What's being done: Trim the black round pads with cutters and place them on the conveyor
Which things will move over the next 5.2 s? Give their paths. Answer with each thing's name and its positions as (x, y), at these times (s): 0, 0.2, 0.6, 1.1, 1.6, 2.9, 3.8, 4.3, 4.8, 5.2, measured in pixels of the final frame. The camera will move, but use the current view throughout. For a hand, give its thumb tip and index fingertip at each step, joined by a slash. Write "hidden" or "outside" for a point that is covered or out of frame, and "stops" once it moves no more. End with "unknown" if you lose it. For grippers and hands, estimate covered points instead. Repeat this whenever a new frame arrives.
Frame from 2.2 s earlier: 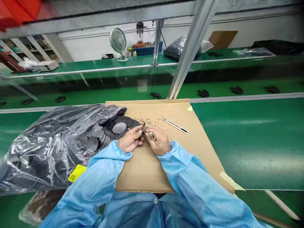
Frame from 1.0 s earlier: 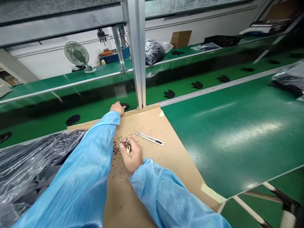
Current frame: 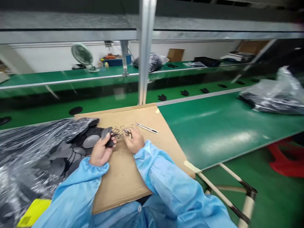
small metal cutters: (128, 133) (124, 135) (122, 136) (122, 137) (124, 136) (118, 143) (121, 130) (120, 124) (132, 127) (126, 132)
stack of black round pads: (108, 136) (104, 137) (103, 137) (103, 136) (105, 134) (110, 140) (114, 158) (114, 149) (104, 133) (110, 134)
single black round pad: hidden hidden hidden hidden hidden hidden (108, 134) (112, 129) (120, 128) hidden
left hand: (112, 135)/(112, 135) (110, 134)/(111, 134) (109, 134)/(110, 134) (109, 133)/(110, 135) (107, 131)/(105, 132) (111, 133)/(112, 132) (117, 155)/(122, 150) (115, 148)/(117, 143) (110, 133)/(109, 130) (113, 134)/(112, 130)
right hand: (125, 134)/(124, 132) (123, 136)/(121, 133) (122, 138)/(119, 135) (125, 139)/(120, 137) (124, 137)/(120, 136) (123, 143)/(121, 143) (117, 133)/(119, 132) (115, 129)/(117, 128) (124, 129)/(126, 128) (120, 132)/(122, 134)

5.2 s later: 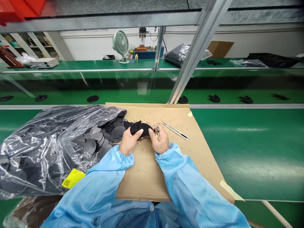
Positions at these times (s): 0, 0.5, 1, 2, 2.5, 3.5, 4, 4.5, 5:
small metal cutters: (157, 131) (154, 132) (154, 133) (149, 138) (149, 138) (161, 128) (162, 128) (161, 129) (153, 133)
stack of black round pads: (141, 129) (139, 131) (142, 133) (140, 131) (141, 132) (124, 96) stops
small bunch of black round pads: hidden hidden hidden hidden hidden (138, 129) (136, 131) (139, 133) (147, 131)
left hand: (143, 130)/(141, 125) (143, 131)/(141, 126) (145, 135)/(144, 130) (140, 128)/(142, 130) (141, 129)/(142, 132) (141, 117)/(140, 113) (132, 128)/(133, 124) (138, 128)/(139, 130) (143, 127)/(142, 122)
right hand: (150, 129)/(152, 131) (147, 130)/(150, 132) (145, 133)/(148, 135) (145, 136)/(141, 134) (145, 135)/(141, 134) (156, 125)/(154, 127) (157, 125)/(154, 127) (155, 126)/(154, 127) (146, 133)/(147, 130)

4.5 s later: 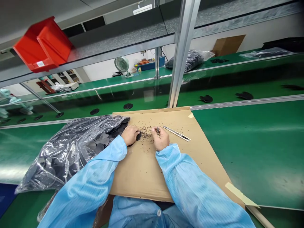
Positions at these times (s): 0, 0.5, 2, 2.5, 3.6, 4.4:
small metal cutters: (158, 131) (150, 135) stops
left hand: (140, 132)/(140, 134) (142, 131)/(141, 126) (143, 133)/(141, 128) (143, 134)/(143, 129) stops
right hand: (152, 129)/(152, 130) (144, 136)/(145, 133) (148, 135)/(147, 133) stops

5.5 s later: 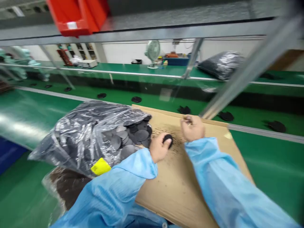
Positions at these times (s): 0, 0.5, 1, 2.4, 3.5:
small metal cutters: (188, 120) hidden hidden (175, 142) (190, 143)
stack of black round pads: (184, 110) (179, 109) hidden (163, 137) (171, 139)
left hand: (169, 140)/(170, 136) (169, 143)/(173, 134) (172, 142)/(175, 139) (162, 131)/(166, 136) (174, 139)/(170, 139)
right hand: (182, 121)/(181, 118) (173, 99)/(185, 104) unknown

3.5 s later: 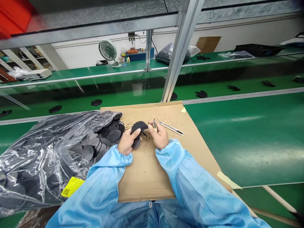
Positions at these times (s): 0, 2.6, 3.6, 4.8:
small metal cutters: (155, 127) (142, 133) (142, 133) (147, 133)
stack of black round pads: (139, 129) hidden (137, 130) (132, 132)
right hand: (148, 126)/(148, 124) (145, 136)/(142, 130) (146, 136)/(143, 130) (142, 134)/(142, 133)

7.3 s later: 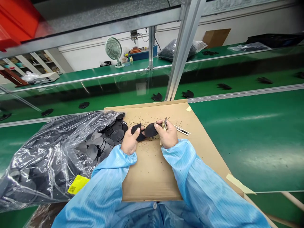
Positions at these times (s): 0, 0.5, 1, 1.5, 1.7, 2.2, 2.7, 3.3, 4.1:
small metal cutters: (165, 125) (158, 129) (155, 131) (154, 133) (154, 133) (155, 132) (155, 132) (152, 136) (161, 128)
stack of black round pads: (143, 131) (141, 130) (141, 131) (141, 131) (140, 131) (141, 133) (142, 133) (143, 131) (136, 126)
left hand: (141, 127)/(141, 126) (141, 129)/(137, 125) (144, 132)/(141, 126) (144, 131)/(141, 127) (144, 132)/(141, 127) (145, 134)/(144, 129) (146, 134)/(145, 130) (142, 129)/(145, 130) (138, 123)/(135, 117)
right hand: (155, 124)/(156, 123) (151, 130)/(150, 124) (149, 130)/(150, 129) (147, 132)/(149, 133) (147, 131)/(149, 132) (145, 133)/(149, 134) (145, 133)/(150, 135) (147, 134)/(142, 132) (154, 126)/(152, 124)

